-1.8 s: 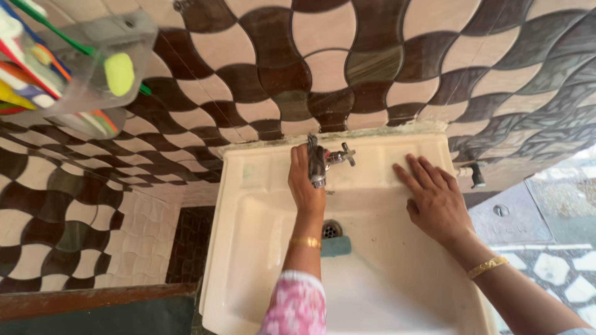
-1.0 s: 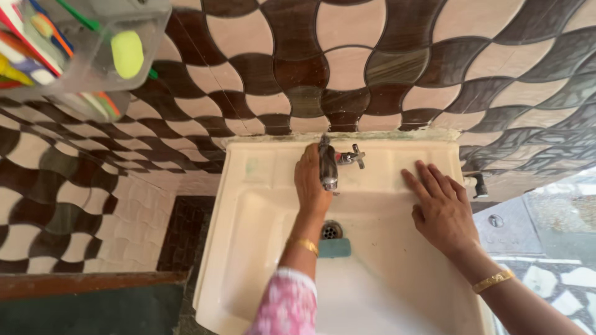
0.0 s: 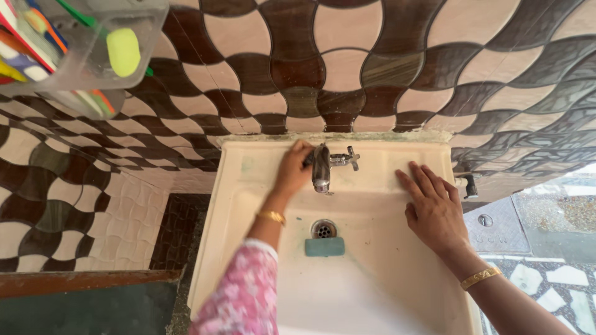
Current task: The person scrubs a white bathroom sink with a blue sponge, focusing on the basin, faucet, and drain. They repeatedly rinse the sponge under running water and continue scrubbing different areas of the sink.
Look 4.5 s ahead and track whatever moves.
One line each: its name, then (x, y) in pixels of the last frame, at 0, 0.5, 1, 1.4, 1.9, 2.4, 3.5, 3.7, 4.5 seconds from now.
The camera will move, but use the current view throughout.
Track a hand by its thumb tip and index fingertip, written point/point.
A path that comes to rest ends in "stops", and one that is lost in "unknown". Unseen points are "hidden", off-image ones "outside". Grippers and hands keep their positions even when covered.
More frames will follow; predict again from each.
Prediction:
dark steel wool scrubber: (308, 160) (334, 172) (333, 141) (350, 191) hidden hidden (333, 155) (329, 150) (314, 258)
left hand: (315, 164)/(318, 152) (322, 179)/(329, 169) (328, 133)/(336, 141) (350, 173)/(346, 176) (366, 184)/(354, 190) (345, 206)/(344, 211) (327, 138)/(335, 152) (326, 133)/(334, 144) (304, 239)/(316, 264)
right hand: (412, 206)/(399, 170) (414, 206)/(401, 171) (412, 205)/(399, 169) (417, 206)/(405, 169) (417, 207)/(405, 171) (416, 208)/(405, 173) (412, 208)/(404, 169) (412, 209)/(405, 170) (351, 250)/(335, 230)

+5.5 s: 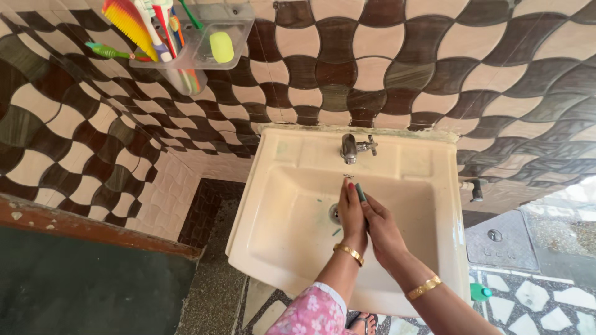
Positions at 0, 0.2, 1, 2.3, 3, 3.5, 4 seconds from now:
blue-green rectangular sponge: (360, 194) (348, 207) (315, 221) (339, 212) stops
dark steel wool scrubber: (357, 192) (364, 186) (335, 243) (365, 130) (365, 133) (363, 142) (360, 132)
left hand: (351, 186)/(348, 180) (333, 181)/(344, 175) (309, 205)/(311, 205) (351, 137)/(348, 135) (352, 125)/(353, 137) stops
right hand: (362, 204)/(354, 194) (362, 206)/(356, 185) (345, 244)/(334, 233) (366, 119)/(358, 129) (371, 125)/(364, 137) (366, 129)/(359, 147) (372, 118)/(368, 129)

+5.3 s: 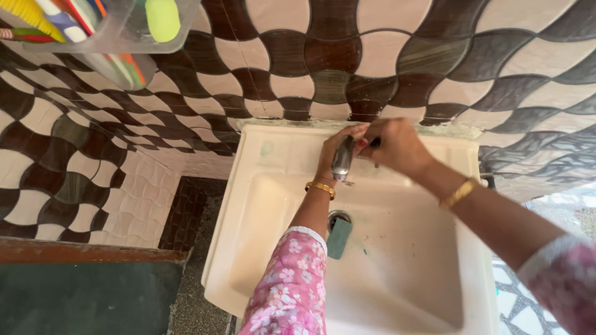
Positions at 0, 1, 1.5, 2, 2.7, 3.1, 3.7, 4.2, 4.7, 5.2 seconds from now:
blue-green rectangular sponge: (338, 238) (338, 238) (338, 238) (338, 238) (338, 238) (338, 238) (338, 238) (338, 248) (347, 264) (357, 284)
dark steel wool scrubber: (374, 142) (376, 150) (401, 164) (377, 150) (401, 160) (389, 165) (374, 171) (319, 254) (339, 300) (347, 297)
left hand: (355, 132)/(364, 130) (371, 145)/(368, 129) (371, 131)/(360, 149) (362, 127)/(353, 151) (354, 145)/(355, 145) (339, 180)/(337, 153) (336, 189)/(333, 159) (368, 138)/(362, 143) (373, 163)/(366, 174) (393, 166)/(381, 146)
right hand: (370, 145)/(372, 139) (377, 151)/(379, 148) (405, 151)/(399, 150) (373, 156)/(386, 138) (402, 164)/(419, 131) (353, 184)/(366, 167) (369, 172)/(388, 146) (308, 270)/(319, 246) (336, 314)/(344, 292) (360, 301)/(347, 293)

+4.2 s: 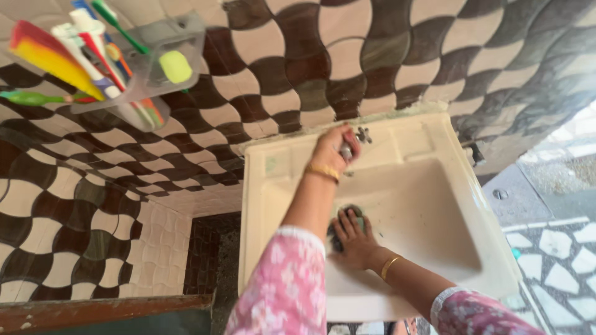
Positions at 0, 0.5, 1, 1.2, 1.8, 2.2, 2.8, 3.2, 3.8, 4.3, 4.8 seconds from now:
blue-green rectangular sponge: (352, 228) (363, 238) (376, 250) (381, 256) (373, 234) stops
dark steel wool scrubber: (336, 237) (364, 270) (371, 263) (380, 240) (364, 144) (355, 137) (326, 177) (329, 147) (339, 142) (339, 150) (328, 146)
left hand: (350, 124)/(346, 129) (359, 138)/(356, 148) (376, 138)/(362, 125) (384, 134)/(368, 134) (337, 176)/(316, 142) (331, 186)/(327, 146) (319, 178)/(318, 169) (334, 163)/(322, 147) (344, 149)/(337, 135) (344, 165)/(342, 152) (333, 158)/(332, 144)
right hand: (331, 254)/(334, 232) (366, 280)/(368, 263) (383, 263)/(370, 261) (376, 247)/(382, 240) (359, 152)/(372, 137) (330, 155)/(350, 138) (331, 185)/(328, 165) (380, 162)/(375, 147) (371, 154)/(368, 144) (369, 153)/(364, 138) (369, 155)/(366, 144)

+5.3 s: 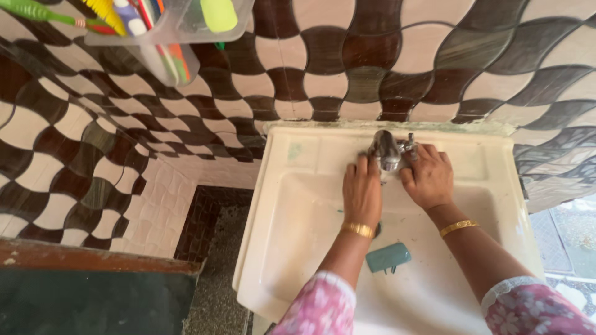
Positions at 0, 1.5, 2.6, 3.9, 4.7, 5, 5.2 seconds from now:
blue-green rectangular sponge: (387, 257) (387, 257) (387, 257) (387, 257) (387, 257) (367, 250) (296, 228)
dark steel wool scrubber: (367, 155) (423, 139) (398, 113) (515, 250) (442, 307) (394, 236) (310, 215)
left hand: (373, 170)/(373, 157) (404, 165)/(362, 135) (382, 135)/(335, 123) (345, 191)/(336, 158) (294, 288)/(283, 252) (279, 244)/(257, 203) (284, 230)/(266, 192)
right hand: (406, 167)/(405, 154) (407, 167)/(411, 143) (439, 108)/(399, 118) (519, 263)/(502, 244) (439, 306)/(444, 306) (354, 249)/(385, 215) (294, 238)/(311, 208)

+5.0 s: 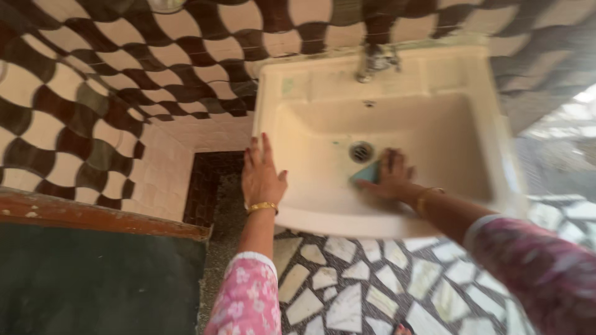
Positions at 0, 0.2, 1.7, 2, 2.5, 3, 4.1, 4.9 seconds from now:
blue-green rectangular sponge: (367, 173) (299, 160) (344, 158) (309, 188) (334, 194) hidden (415, 209) (455, 188)
dark steel wool scrubber: (391, 160) (311, 150) (345, 144) (305, 175) (330, 181) (312, 197) hidden (539, 152)
left hand: (284, 169)/(259, 129) (287, 157)/(267, 120) (283, 141)/(270, 109) (283, 138)/(271, 106) (288, 133)/(275, 102) (300, 191)/(293, 190) (411, 213)/(406, 218) (473, 183)/(447, 185)
right hand: (354, 178)/(381, 143) (298, 171)/(310, 144) (344, 164)/(331, 147) (317, 187)/(301, 163) (344, 200)/(324, 189) (310, 210)/(318, 211) (421, 217)/(425, 206) (509, 195)/(549, 152)

